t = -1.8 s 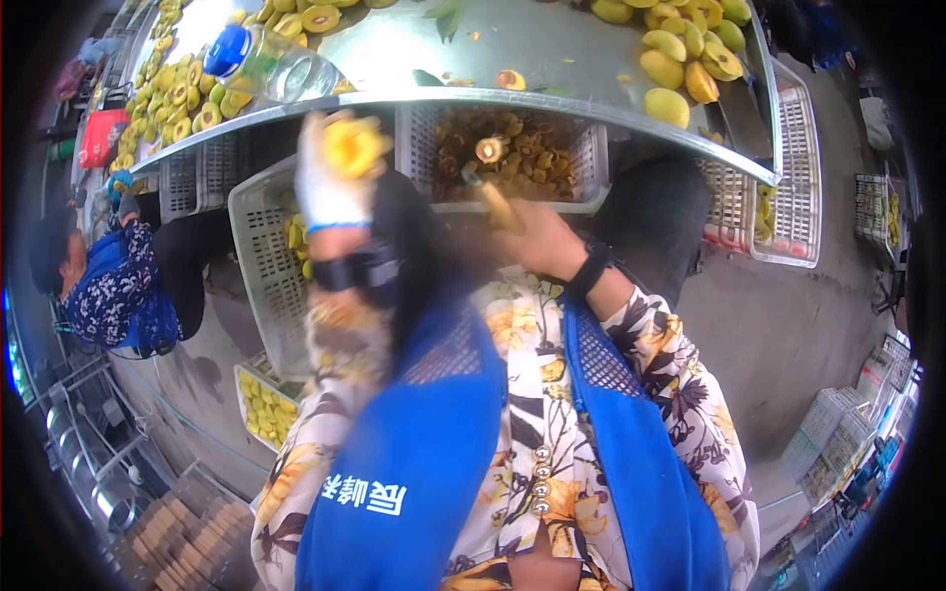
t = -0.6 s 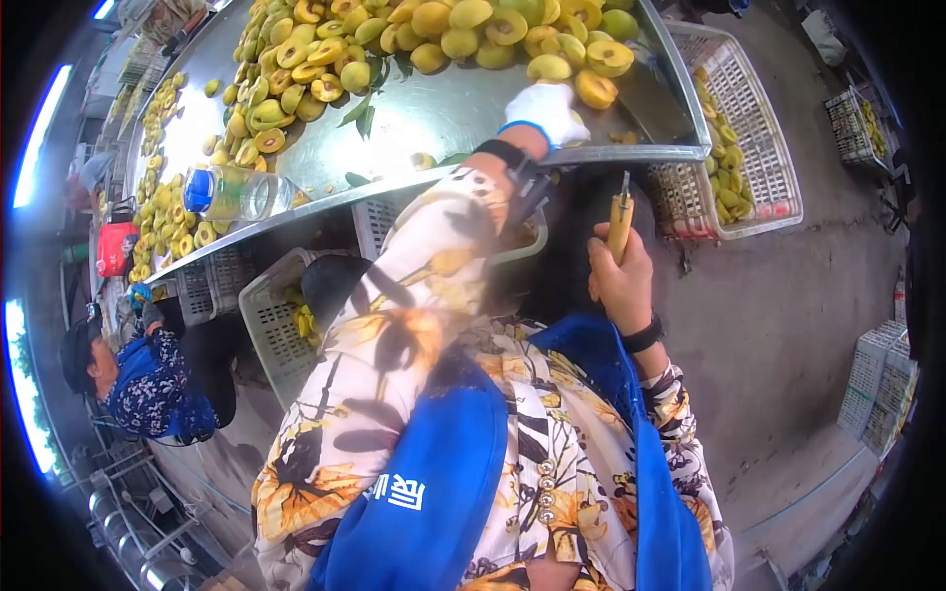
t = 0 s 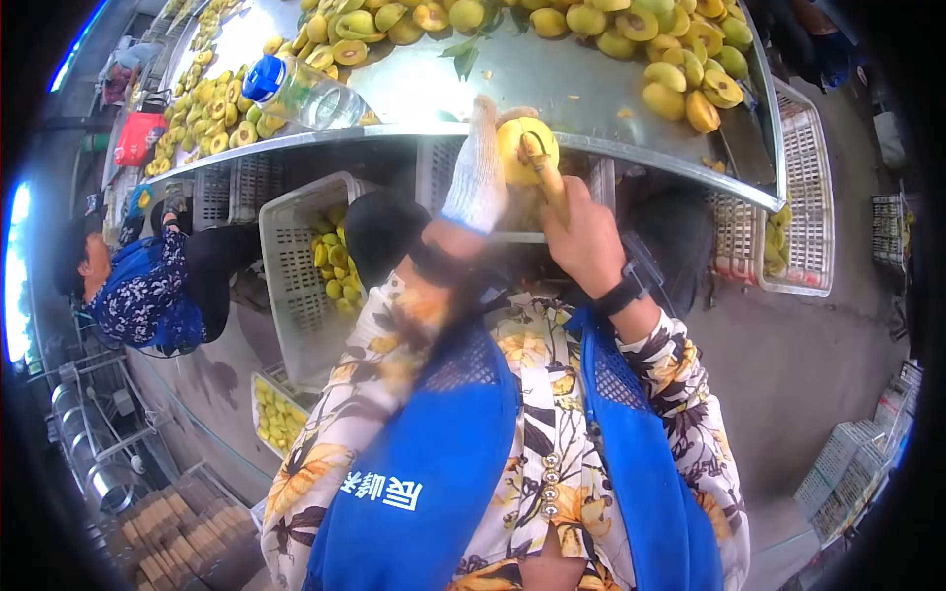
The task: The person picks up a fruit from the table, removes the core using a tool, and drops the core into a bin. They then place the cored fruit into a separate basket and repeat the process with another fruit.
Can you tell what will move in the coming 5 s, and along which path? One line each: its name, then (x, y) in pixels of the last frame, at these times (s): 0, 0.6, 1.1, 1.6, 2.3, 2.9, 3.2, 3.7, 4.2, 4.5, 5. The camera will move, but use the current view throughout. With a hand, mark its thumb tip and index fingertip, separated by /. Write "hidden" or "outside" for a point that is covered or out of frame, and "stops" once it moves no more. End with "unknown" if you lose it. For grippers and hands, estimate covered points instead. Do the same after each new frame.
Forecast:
wooden-handled coring tool: (547, 174) (530, 211) (520, 212) (520, 225) (635, 214) (553, 175) (542, 193) (537, 206) (534, 220) (606, 204) (645, 199)
yellow peach half: (525, 149) (509, 177) (522, 174) hidden hidden hidden hidden hidden hidden hidden hidden
yellow peach half: (664, 77) (664, 77) (664, 77) (664, 77) (660, 75) (538, 143) (546, 157) (546, 168) hidden hidden hidden
yellow peach half: (662, 100) (662, 100) (662, 100) (662, 100) (662, 100) (662, 100) (662, 100) (662, 100) (662, 100) (662, 100) (603, 106)
left hand: (479, 96)/(528, 114) (501, 114)/(532, 150) (506, 132)/(527, 144) (337, 164)/(318, 163) (682, 79)/(665, 58) (513, 109)/(540, 115) (518, 119)/(532, 115) (515, 113)/(554, 145) (321, 153)/(308, 154) (652, 94)/(644, 67) (614, 69)/(619, 93)
right hand: (547, 210)/(559, 190) (530, 242)/(541, 228) (506, 249)/(506, 242) (527, 252)/(534, 239) (623, 236)/(635, 234) (552, 207)/(566, 200) (544, 226)/(558, 219) (529, 248)/(525, 241) (537, 246)/(550, 234) (596, 228)/(608, 223) (629, 220)/(640, 215)

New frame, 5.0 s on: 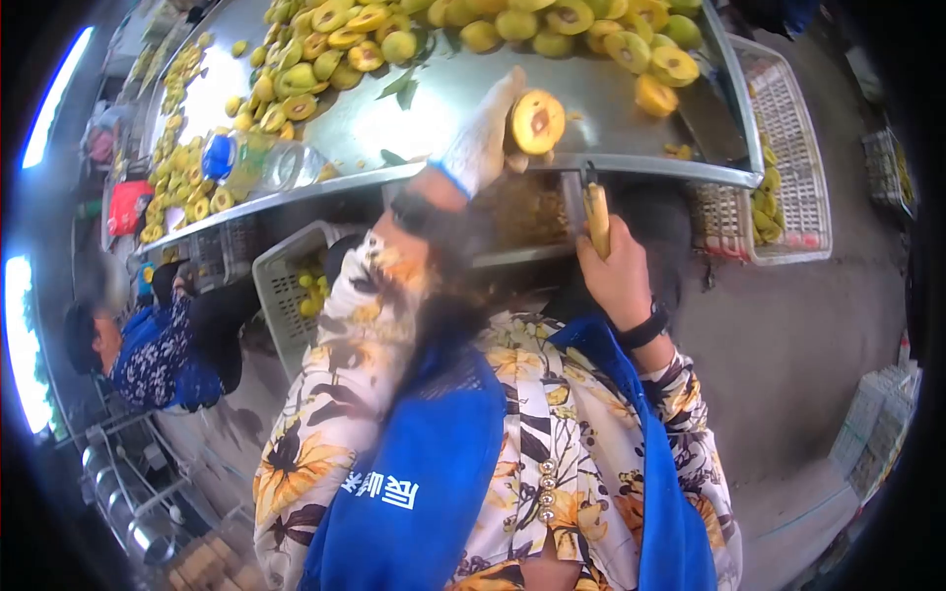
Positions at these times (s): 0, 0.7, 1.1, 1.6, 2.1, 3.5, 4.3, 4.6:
wooden-handled coring tool: (597, 211) (490, 234) (479, 248) (467, 251) (521, 217) (466, 237) (456, 263) (456, 257)
yellow peach half: (537, 123) (482, 204) (474, 202) (433, 192) hidden hidden hidden hidden
orange-yellow peach half: (655, 98) (655, 98) (655, 98) (655, 98) (655, 98) (412, 207) (425, 241) (428, 248)
left hand: (533, 83)/(549, 104) (470, 190)/(478, 186) (446, 179)/(459, 187) (398, 171)/(429, 177) (431, 136)/(413, 114) (353, 188)/(399, 174) (394, 228)/(420, 219) (407, 224)/(436, 232)
right hand: (583, 238)/(595, 228) (501, 268)/(513, 259) (475, 272)/(480, 263) (466, 294)/(458, 286) (513, 251)/(523, 242) (453, 269)/(473, 257) (467, 298)/(480, 288) (480, 289)/(486, 271)

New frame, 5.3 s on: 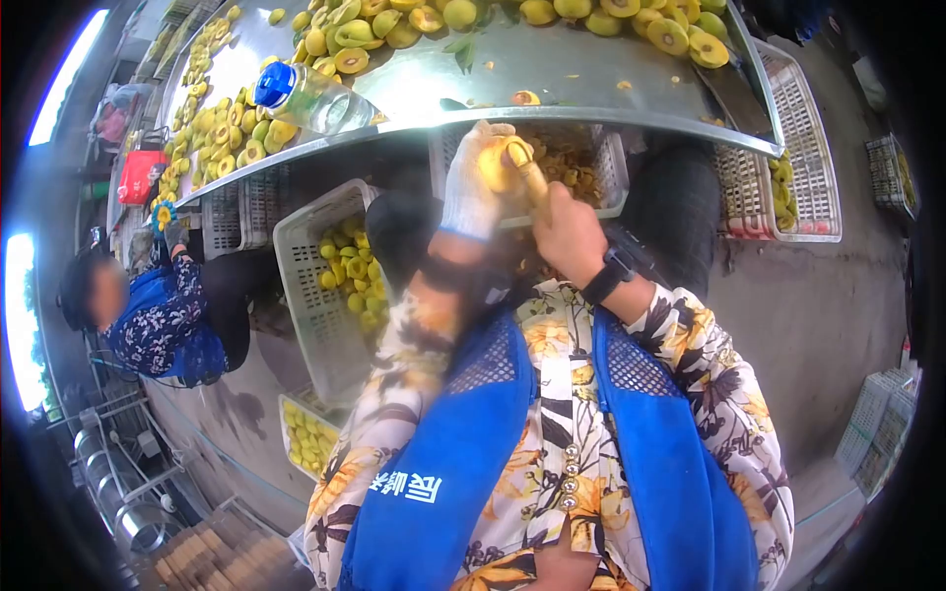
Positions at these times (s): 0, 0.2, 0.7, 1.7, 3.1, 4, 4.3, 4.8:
wooden-handled coring tool: (532, 177) (533, 177) (535, 184) (517, 178) (516, 192) (519, 207) (589, 95) outside
left hand: (488, 127)/(509, 134) (474, 123)/(500, 129) (503, 135)/(518, 135) (484, 127)/(498, 129) (486, 114)/(511, 128) (297, 222)/(289, 227) (368, 82)/(357, 71) outside
right hand: (532, 214)/(549, 206) (531, 205)/(556, 201) (546, 217)/(558, 209) (519, 212)/(526, 209) (509, 230)/(508, 223) (518, 229)/(533, 212) (584, 117)/(593, 101) outside

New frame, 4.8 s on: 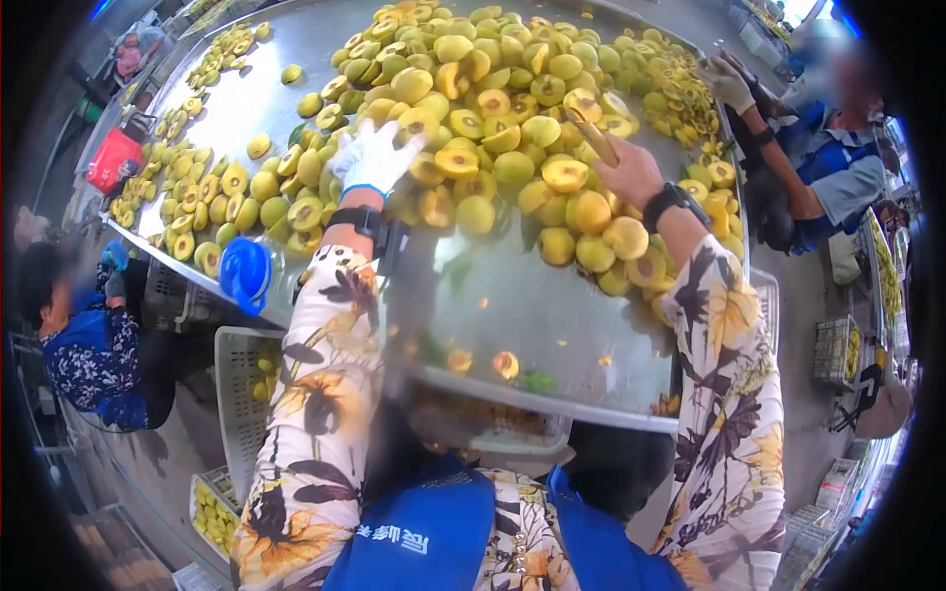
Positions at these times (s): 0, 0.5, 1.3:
wooden-handled coring tool: (594, 139) (553, 117) (610, 220)
heap of peach halves: (495, 148) (497, 164) (587, 339)
left hand: (421, 144)/(391, 126) (442, 136)/(416, 110) (534, 307)/(539, 256)
right hand: (596, 163)/(600, 151) (558, 135)/(559, 124) (611, 251)/(612, 224)

